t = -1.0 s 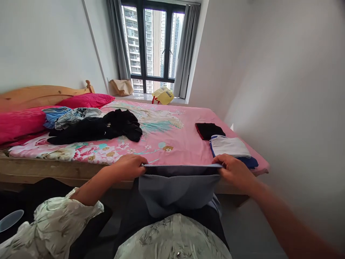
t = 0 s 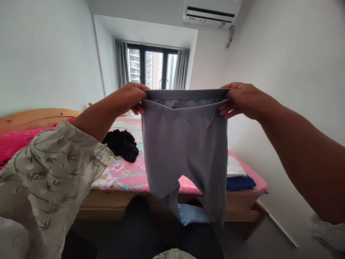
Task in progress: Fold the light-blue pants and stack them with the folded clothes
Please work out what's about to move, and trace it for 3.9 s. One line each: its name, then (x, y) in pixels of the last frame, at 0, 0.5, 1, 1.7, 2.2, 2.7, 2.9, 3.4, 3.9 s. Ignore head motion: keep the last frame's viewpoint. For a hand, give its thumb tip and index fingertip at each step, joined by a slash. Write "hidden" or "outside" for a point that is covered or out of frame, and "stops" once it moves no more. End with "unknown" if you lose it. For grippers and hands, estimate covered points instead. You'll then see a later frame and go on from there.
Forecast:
light-blue pants: (185, 147) (168, 187) (165, 206) (171, 196) (170, 215) (169, 212) (170, 213) (172, 215) (172, 226)
right hand: (226, 96)/(219, 93) (210, 164)/(205, 169) (210, 178)/(205, 179) (214, 172)/(209, 170) unknown

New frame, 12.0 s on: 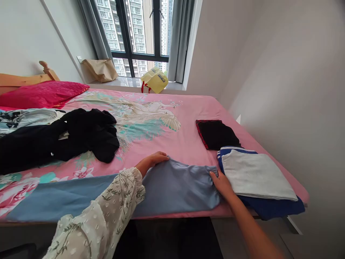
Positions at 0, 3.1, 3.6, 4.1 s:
light-blue pants: (162, 189) (172, 184) (177, 183) (181, 189)
left hand: (172, 159)/(170, 162) (208, 176)/(206, 165) (219, 178)/(212, 169) (128, 194)/(124, 192)
right hand: (211, 172)/(212, 174) (198, 241)/(190, 239) (203, 239)/(194, 239) (241, 217)/(237, 212)

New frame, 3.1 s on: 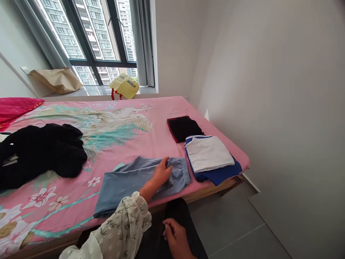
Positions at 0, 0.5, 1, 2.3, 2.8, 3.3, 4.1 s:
light-blue pants: (141, 181) (145, 180) (149, 183) (141, 187) (142, 186) (127, 192) hidden
left hand: (171, 166)/(169, 158) (179, 165)/(176, 159) (93, 202)/(92, 202) (97, 209)/(101, 197) (106, 180)/(109, 181) (95, 190)/(102, 183) (91, 247)/(101, 235)
right hand: (165, 222)/(161, 224) (170, 219)/(165, 222) (194, 191)/(196, 189) (178, 185)/(184, 178) (175, 180)/(184, 177) (162, 188)/(164, 182) unknown

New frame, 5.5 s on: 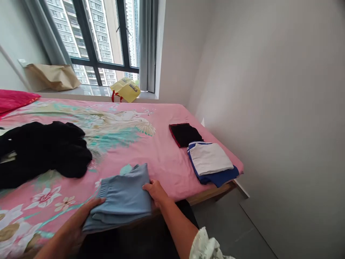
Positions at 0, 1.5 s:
light-blue pants: (123, 197) (207, 153)
left hand: (115, 197)/(117, 191) (204, 136)/(209, 137)
right hand: (144, 186)/(142, 183) (215, 171)/(213, 168)

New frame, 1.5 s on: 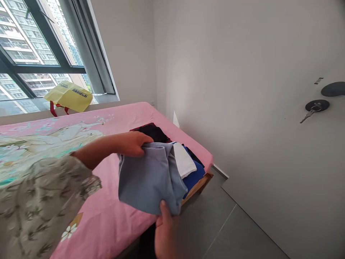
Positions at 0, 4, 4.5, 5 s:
light-blue pants: (151, 178) (177, 155) (146, 121) (145, 130)
folded white and dark-blue clothes stack: (188, 165) (185, 186) (155, 141) (153, 143)
left hand: (139, 156)/(148, 155) (156, 153)/(155, 150) (133, 123)/(135, 125) (130, 129)/(128, 131)
right hand: (166, 199)/(170, 188) (184, 151)/(183, 151) (158, 120)/(159, 122) (156, 117)/(157, 115)

